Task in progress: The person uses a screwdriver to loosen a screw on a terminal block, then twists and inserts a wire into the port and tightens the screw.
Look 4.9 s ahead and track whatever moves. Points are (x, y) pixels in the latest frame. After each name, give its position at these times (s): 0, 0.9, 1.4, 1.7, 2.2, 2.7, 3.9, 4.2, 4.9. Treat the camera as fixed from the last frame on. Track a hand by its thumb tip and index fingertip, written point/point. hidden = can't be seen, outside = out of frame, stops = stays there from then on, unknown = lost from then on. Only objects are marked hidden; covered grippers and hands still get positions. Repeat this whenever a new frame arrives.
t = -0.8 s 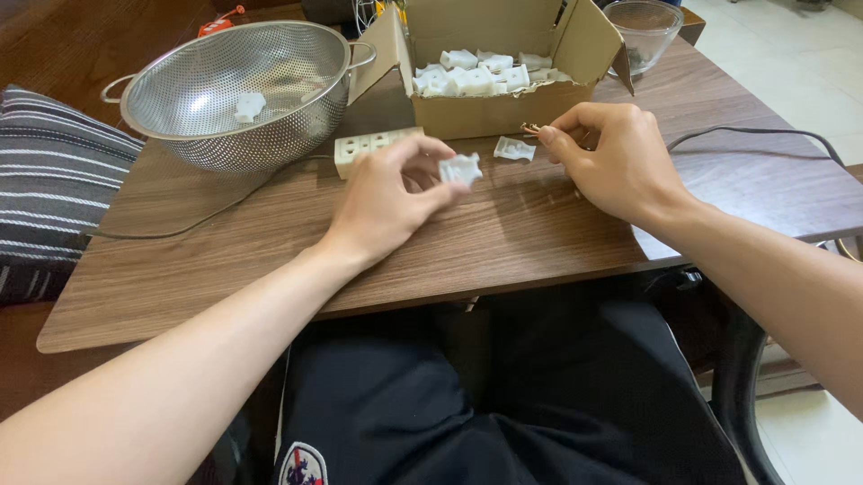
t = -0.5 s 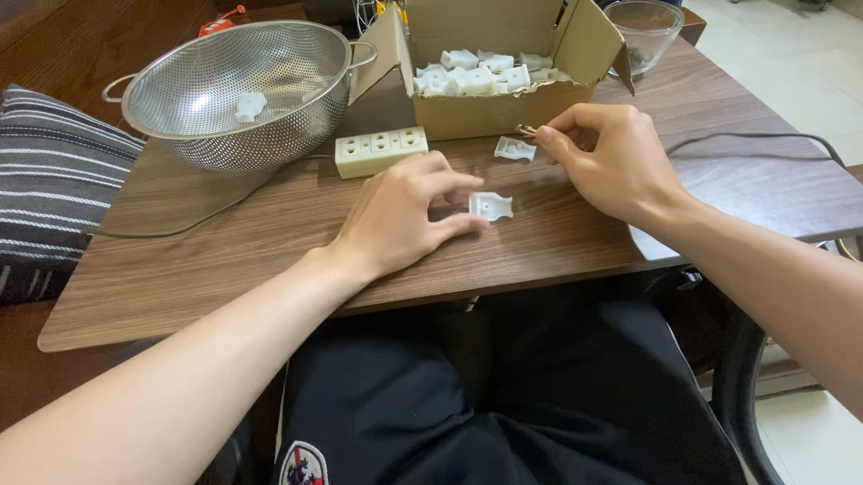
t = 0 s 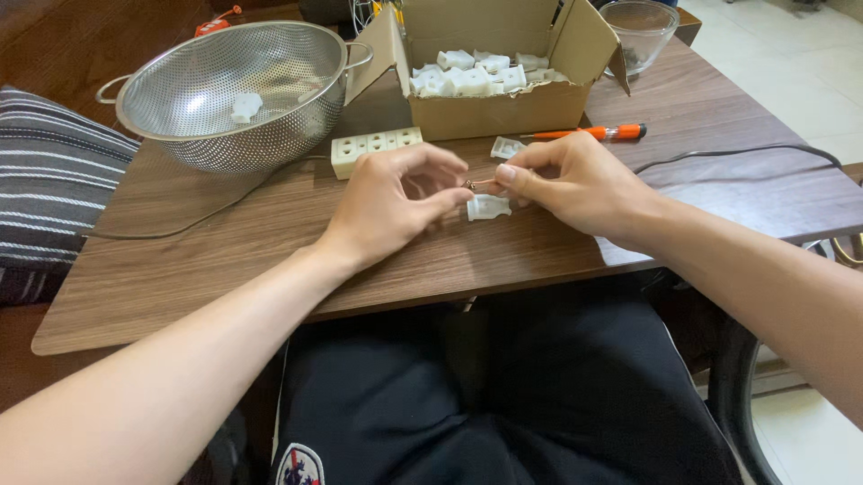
dark electrical cord with stripped ends: (721, 152) (720, 136) (720, 137) (720, 137) (719, 135) (720, 136) (723, 134) (721, 131) (716, 131)
small metal plug pin terminal: (468, 185) (472, 196) (475, 196) (475, 199) (472, 199) (466, 204) stops
left hand: (469, 195)/(469, 161) (464, 201)/(480, 177) (466, 200)/(481, 180) (466, 203)/(478, 192) (463, 195)/(476, 191) (463, 195)/(473, 192) (451, 202)/(464, 201) stops
right hand: (493, 168)/(490, 187) (497, 195)/(493, 194) (496, 211)/(489, 194) (490, 206)/(487, 200) (499, 198)/(491, 198) (493, 212)/(487, 194) stops

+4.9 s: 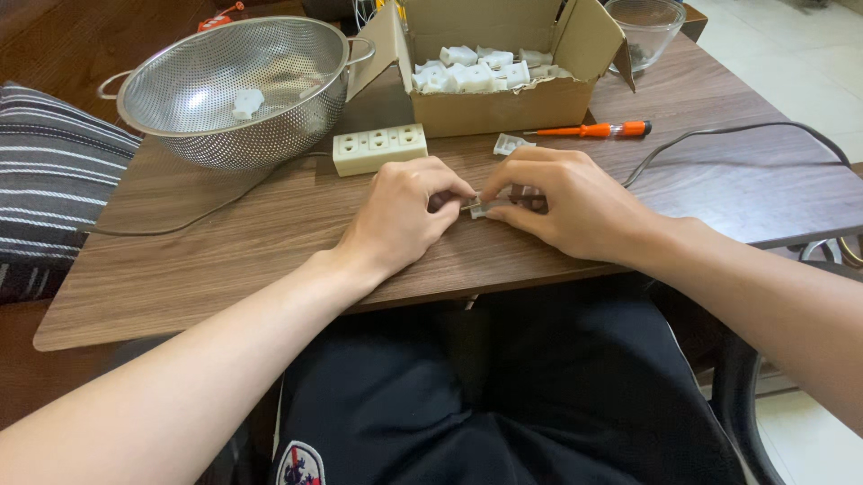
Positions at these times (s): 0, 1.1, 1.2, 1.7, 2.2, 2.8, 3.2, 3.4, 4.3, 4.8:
small metal plug pin terminal: (471, 205) (478, 197) (479, 197) (479, 193) (477, 194) (475, 188) (481, 196) (480, 195) (476, 191) (470, 186)
left hand: (456, 201)/(472, 199) (471, 203)/(474, 195) (470, 203)/(475, 194) (466, 207)/(476, 193) (466, 205)/(477, 193) (469, 208)/(480, 187) (469, 210)/(475, 199) (467, 212)/(476, 202) (462, 197)/(474, 187) (457, 188)/(468, 173)
right hand: (496, 213)/(487, 199) (498, 208)/(489, 198) (498, 208)/(490, 199) (499, 203)/(493, 195) (501, 203)/(494, 194) (502, 201)/(495, 192) (501, 200)/(495, 191) (502, 202)/(492, 194) (503, 194)/(497, 188) (523, 161)/(519, 161)

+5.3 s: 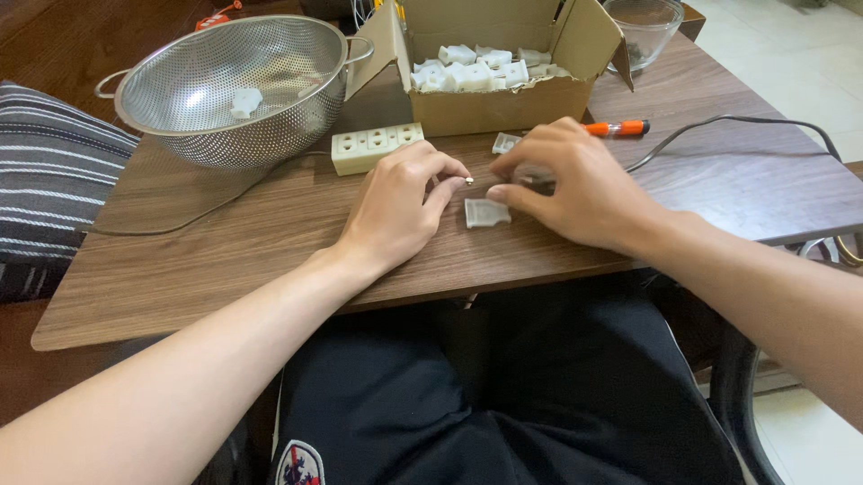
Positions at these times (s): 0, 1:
orange screwdriver: (596, 129) (544, 106)
left hand: (461, 179)/(467, 176) (428, 158)/(430, 144)
right hand: (501, 192)/(499, 170) (561, 112)/(554, 110)

